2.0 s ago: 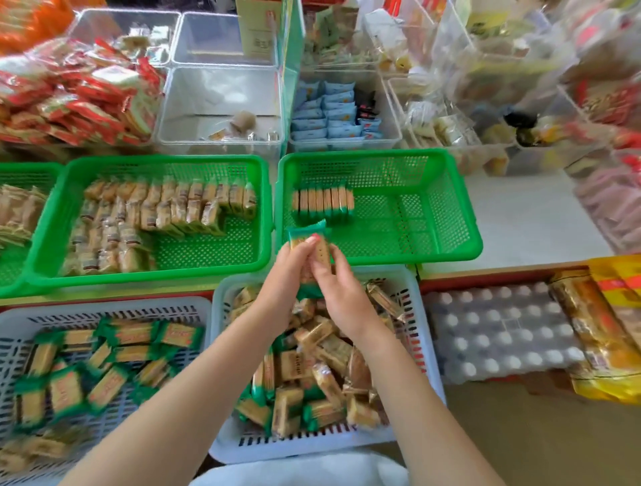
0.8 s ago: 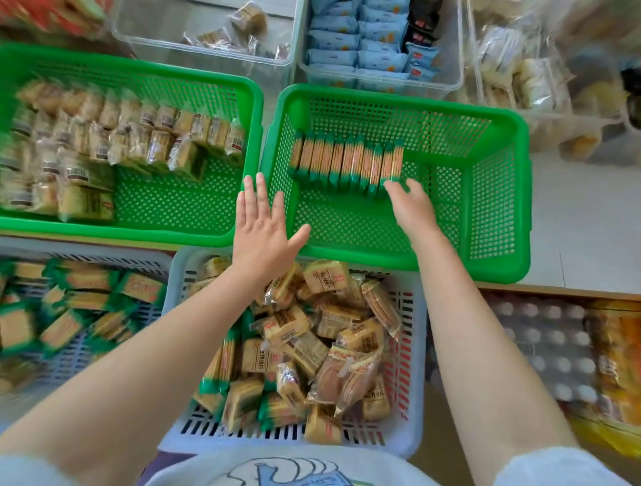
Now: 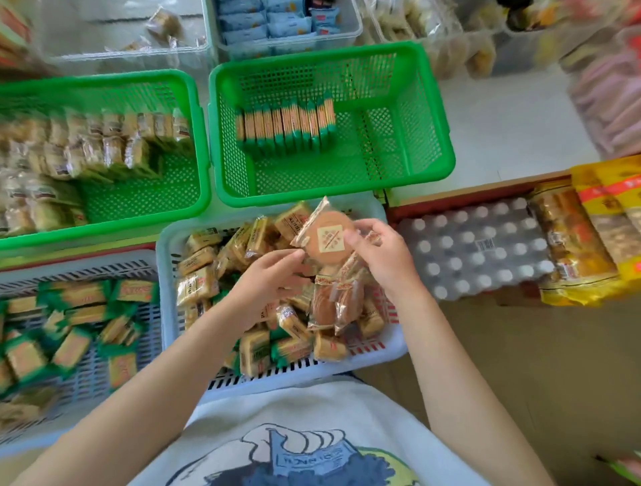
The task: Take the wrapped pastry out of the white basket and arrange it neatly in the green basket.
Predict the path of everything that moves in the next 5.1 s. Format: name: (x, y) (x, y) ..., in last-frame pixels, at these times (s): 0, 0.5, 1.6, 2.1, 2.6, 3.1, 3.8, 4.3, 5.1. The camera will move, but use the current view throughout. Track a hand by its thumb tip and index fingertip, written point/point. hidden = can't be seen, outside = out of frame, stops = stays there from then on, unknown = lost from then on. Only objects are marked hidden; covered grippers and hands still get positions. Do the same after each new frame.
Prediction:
stack of wrapped round brown pastries: (329, 238) (281, 291) (249, 258) outside outside outside outside outside outside
left hand: (305, 254)/(308, 256) (282, 284)/(275, 280) (242, 249)/(244, 243) outside outside outside outside outside outside
right hand: (345, 229)/(348, 230) (312, 306)/(364, 281) (249, 248)/(253, 231) outside outside outside outside outside outside

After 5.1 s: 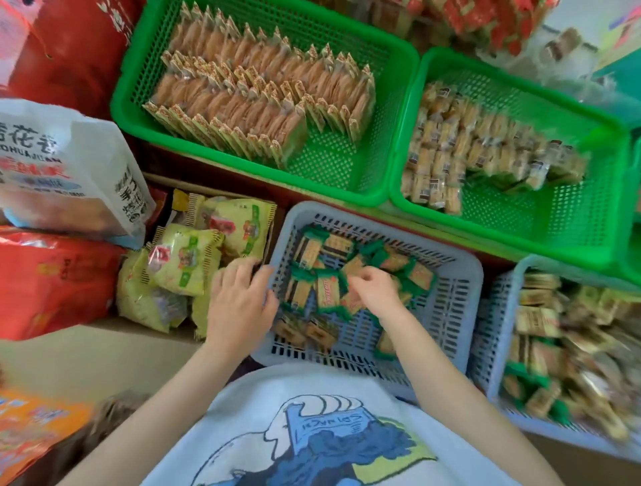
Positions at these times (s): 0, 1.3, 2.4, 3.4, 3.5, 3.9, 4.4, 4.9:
stack of green-edged wrapped biscuits: (329, 291) (340, 308) (447, 302) outside outside outside outside outside
left hand: (269, 288)/(266, 272) (347, 304)/(343, 306) (474, 296)/(462, 293) outside outside outside outside outside
right hand: (349, 276)/(349, 281) (403, 302)/(424, 316) (463, 313)/(460, 300) outside outside outside outside outside

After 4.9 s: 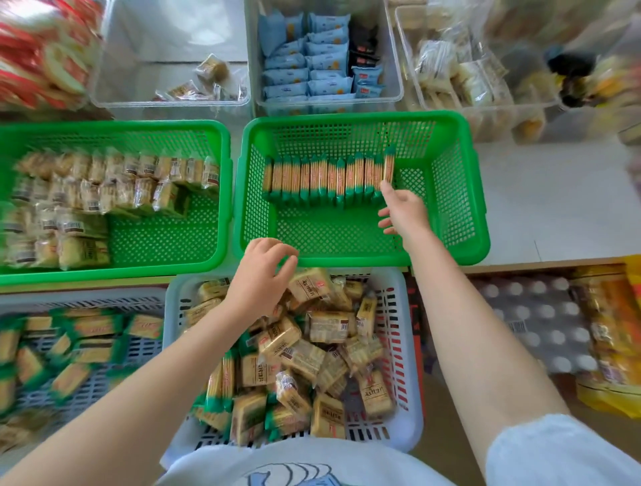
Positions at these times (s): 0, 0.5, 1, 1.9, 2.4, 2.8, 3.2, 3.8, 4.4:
bunch of clear-wrapped square pastries: (330, 327) (330, 327) (332, 327) (377, 326) (333, 338) (235, 341) (104, 271) (183, 192) (182, 195)
clear-wrapped square pastry: (278, 336) (278, 336) (285, 335) (276, 349) (268, 341) (186, 348) (55, 290) (50, 241) (60, 240)
left hand: (293, 256)/(295, 254) (269, 361)/(269, 332) (287, 352)/(276, 319) (276, 353)/(280, 331) (264, 332)/(286, 326) (181, 326)/(218, 325) (35, 268)/(67, 279) (48, 234)/(58, 233) (52, 232)/(68, 231)
right hand: (384, 182)/(385, 195) (330, 341)/(351, 314) (323, 339)/(349, 323) (366, 330)/(395, 328) (355, 341)/(339, 333) (220, 346)/(227, 315) (83, 269)/(102, 264) (157, 195)/(205, 192) (167, 196)/(219, 193)

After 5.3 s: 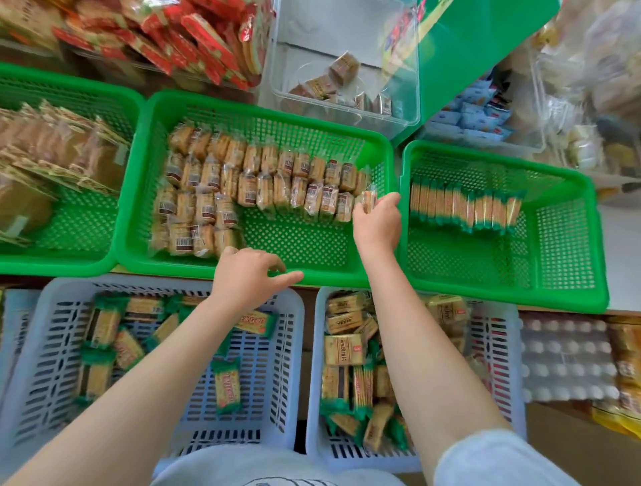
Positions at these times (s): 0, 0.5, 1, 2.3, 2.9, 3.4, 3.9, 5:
clear-wrapped square pastry: (345, 350) (345, 350) (345, 350) (316, 358) (283, 370) (314, 357) (292, 337) (188, 267)
bunch of clear-wrapped square pastries: (345, 313) (345, 313) (345, 313) (345, 313) (345, 311) (362, 332) (330, 318) (252, 218)
left hand: (304, 269)/(281, 269) (305, 269)/(284, 262) (301, 271)/(286, 266) (318, 360)/(313, 354) (284, 365)/(281, 364) (316, 356)/(315, 342) (309, 300)/(293, 293) (195, 251)/(177, 246)
right hand: (362, 203)/(378, 206) (345, 194)/(358, 198) (361, 233)/(364, 227) (368, 336)/(367, 317) (349, 327)/(362, 291) (367, 347)/(375, 326) (311, 348)/(344, 308) (232, 213)/(275, 208)

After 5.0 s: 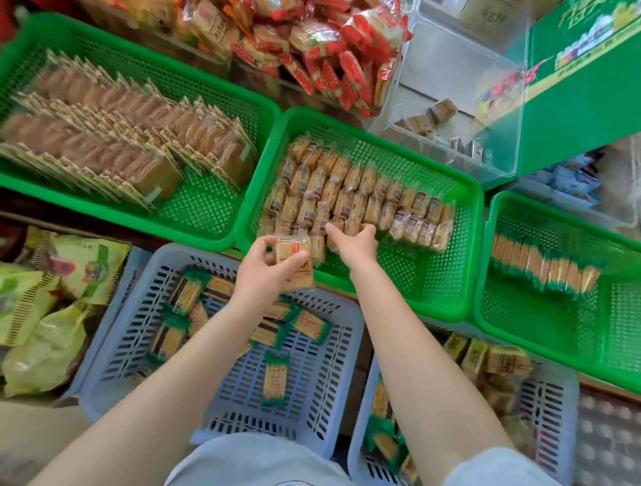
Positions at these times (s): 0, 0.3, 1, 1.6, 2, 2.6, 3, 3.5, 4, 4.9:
clear-wrapped square pastry: (294, 263) (295, 261) (318, 249) (376, 240) (350, 228) (365, 235) stops
stack of green-edged wrapped biscuits: (407, 410) (407, 410) (407, 410) (407, 410) (407, 410) (407, 410) (407, 410) (424, 405) (348, 393) (455, 392)
left hand: (307, 250)/(286, 241) (306, 249)/(293, 248) (313, 229)/(311, 238) (328, 263)/(312, 263) (328, 265)/(317, 267) (340, 280)/(333, 266) (370, 395)/(361, 391) (382, 385)/(370, 383) (349, 390)/(349, 388) (473, 367)/(456, 359)
right hand: (330, 223)/(363, 226) (333, 217)/(353, 235) (369, 223)/(369, 238) (371, 237)/(381, 247) (360, 227)/(367, 232) (424, 305)/(413, 306) (395, 401)/(424, 395) (428, 405)/(433, 393) (381, 392)/(393, 394) (468, 388)/(463, 362)

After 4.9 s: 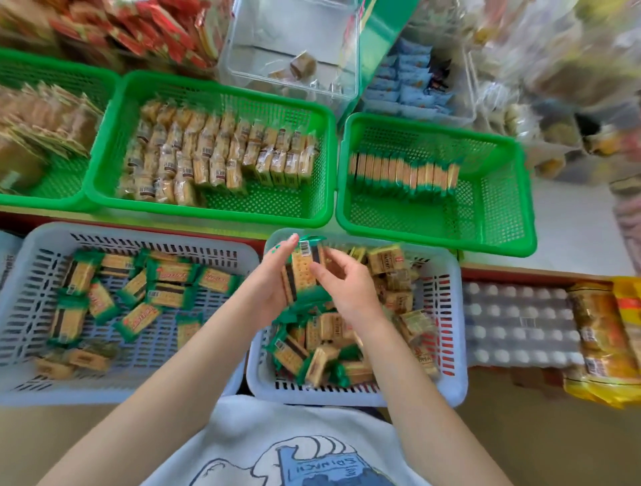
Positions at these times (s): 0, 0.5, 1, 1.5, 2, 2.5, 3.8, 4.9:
stack of green-edged wrapped biscuits: (304, 271) (434, 245) (507, 200) (467, 180) (473, 187) stops
clear-wrapped square pastry: hidden hidden hidden hidden hidden (342, 295) (338, 297) (278, 279)
clear-wrapped square pastry: hidden hidden (377, 309) (377, 309) (377, 309) (375, 309) (391, 259) (327, 259)
left hand: (302, 238)/(313, 250) (436, 217)/(420, 230) (447, 209)/(426, 215) (436, 231)/(417, 237) (423, 222)/(422, 223) (352, 307)/(347, 279) (336, 288)/(329, 287) (274, 265)/(273, 265)
right hand: (308, 260)/(315, 248) (445, 241)/(438, 233) (504, 204)/(504, 211) (453, 183)/(470, 192) (482, 216)/(487, 221) (383, 316)/(391, 301) (398, 267)/(403, 262) (334, 251)/(332, 256)

